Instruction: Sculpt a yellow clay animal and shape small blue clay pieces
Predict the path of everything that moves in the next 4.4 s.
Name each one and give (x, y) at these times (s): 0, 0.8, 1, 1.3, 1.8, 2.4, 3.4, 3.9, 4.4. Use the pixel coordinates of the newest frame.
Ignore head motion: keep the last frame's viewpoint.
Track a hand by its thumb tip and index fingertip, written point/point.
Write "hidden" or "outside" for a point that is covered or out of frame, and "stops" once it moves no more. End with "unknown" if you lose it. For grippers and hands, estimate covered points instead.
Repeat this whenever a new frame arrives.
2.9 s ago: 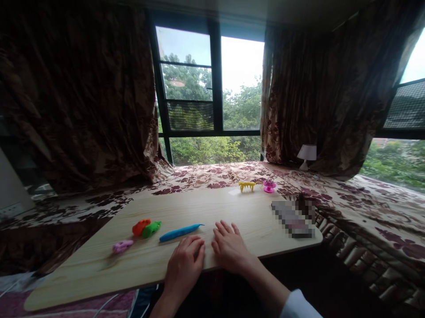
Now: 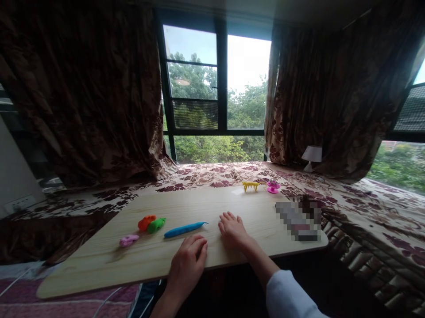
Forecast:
small blue clay ball: hidden hidden (232, 246) hidden hidden hidden hidden (239, 225) hidden
thick blue clay roll: (183, 230) (183, 230) (183, 230) (183, 230) (183, 230) (183, 230) (183, 230) (188, 227) (199, 249)
left hand: (205, 245)/(210, 243) (203, 246)/(208, 244) (203, 246)/(207, 244) (204, 246)/(208, 244) (203, 247)/(208, 245) (203, 247)/(208, 244) (200, 243)/(204, 240) (188, 230)/(191, 224) (198, 244)/(207, 252)
right hand: (218, 227)/(219, 218) (225, 225)/(223, 219) (234, 247)/(226, 235) (218, 236)/(214, 227) (229, 259)/(219, 244) (231, 254)/(224, 238) (226, 228)/(223, 220) (243, 232)/(234, 221) (224, 237)/(214, 222)

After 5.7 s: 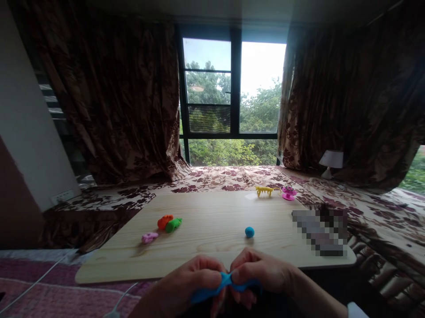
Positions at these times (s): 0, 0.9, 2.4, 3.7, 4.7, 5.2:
thick blue clay roll: (218, 284) (205, 255) (194, 243) (215, 250) (224, 251) (226, 248)
short blue clay piece with thin tail: hidden (237, 231) (234, 217) stops
left hand: (221, 277)/(228, 293) (213, 255)/(214, 251) (202, 244)/(200, 241) (219, 236)/(227, 240) (218, 254)/(221, 251) (221, 250)/(223, 247)
right hand: (236, 280)/(237, 299) (234, 242)/(230, 232) (228, 213)/(230, 210) (224, 240)/(218, 233) (237, 250)/(231, 249) (237, 249)/(226, 243)

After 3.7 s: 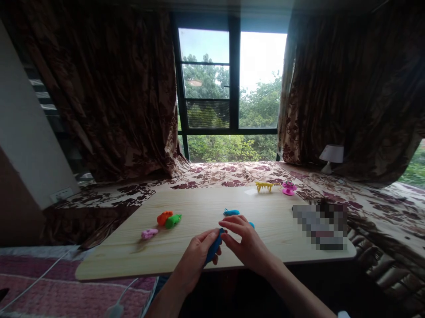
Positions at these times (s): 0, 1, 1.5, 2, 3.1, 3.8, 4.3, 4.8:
thick blue clay roll: (214, 246) (224, 247) (226, 244) (220, 241) (226, 248) (218, 242) (227, 241) (226, 241)
left hand: (219, 232)/(226, 237) (218, 250)/(221, 246) (220, 246)/(223, 243) (199, 240)/(201, 232) (218, 251)/(224, 243) (217, 243)/(221, 233) (221, 249)/(225, 235) (226, 240)/(229, 238)
right hand: (224, 236)/(217, 230) (237, 245)/(231, 245) (237, 245)/(226, 239) (223, 252)/(221, 233) (242, 246)/(231, 238) (219, 237)/(214, 233) (235, 240)/(229, 229) (229, 250)/(225, 243)

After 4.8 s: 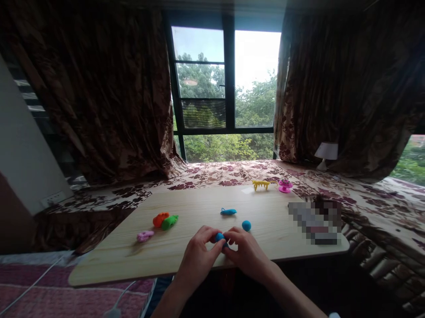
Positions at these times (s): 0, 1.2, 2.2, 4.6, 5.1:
thick blue clay roll: (221, 240) (222, 242) (221, 265) (230, 268) (225, 269)
left hand: (221, 239)/(224, 237) (226, 239)/(224, 242) (219, 264)/(223, 257) unknown
right hand: (225, 249)/(220, 243) (230, 255)/(227, 241) (233, 280)/(225, 254) (244, 272)/(236, 257) (242, 279)/(234, 256)

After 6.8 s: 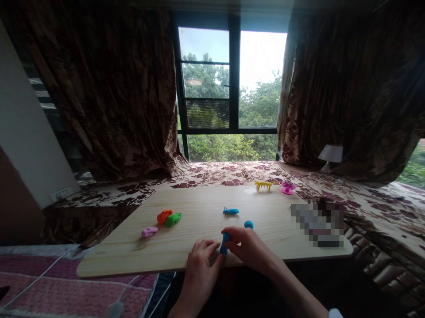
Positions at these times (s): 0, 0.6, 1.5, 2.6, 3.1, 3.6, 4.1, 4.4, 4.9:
thick blue clay roll: (224, 244) (223, 244) (223, 244) (222, 244) (225, 249) (230, 259) (232, 249) (231, 249) (218, 237)
left hand: (222, 251)/(223, 248) (222, 253)/(222, 247) (225, 248)/(226, 246) (227, 247)/(225, 250) (231, 256)/(235, 248) (238, 274)/(244, 266) (236, 267)/(234, 247) (231, 262)/(234, 246) (199, 242)/(229, 231)
right hand: (228, 244)/(220, 234) (228, 245)/(219, 233) (219, 241)/(218, 236) (220, 240)/(217, 234) (226, 242)/(220, 237) (232, 250)/(226, 250) (231, 247)/(226, 242) (232, 239)/(222, 233) (216, 249)/(213, 222)

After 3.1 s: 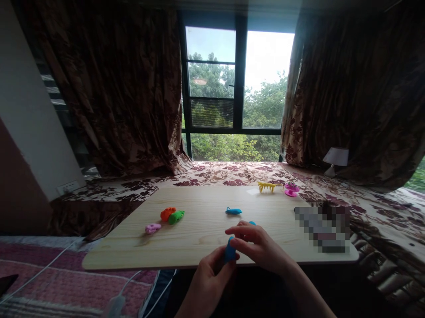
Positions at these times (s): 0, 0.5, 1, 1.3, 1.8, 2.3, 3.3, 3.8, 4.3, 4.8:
thick blue clay roll: (230, 250) (236, 259) (238, 250) (237, 249) (223, 237) (212, 247) (223, 242) (223, 241) stops
left hand: (236, 257)/(240, 249) (245, 276)/(249, 267) (242, 268)/(239, 248) (237, 263)/(240, 247) (204, 241)/(235, 232) (203, 241)/(228, 226) (226, 249)/(227, 237) (226, 244)/(227, 235) stops
right hand: (232, 243)/(225, 237) (238, 251)/(232, 250) (238, 248)/(232, 242) (238, 239)/(228, 233) (222, 249)/(219, 222) (221, 260)/(222, 224) (241, 249)/(218, 230) (238, 246)/(218, 230) (240, 247)/(219, 227) (243, 248)/(223, 226)

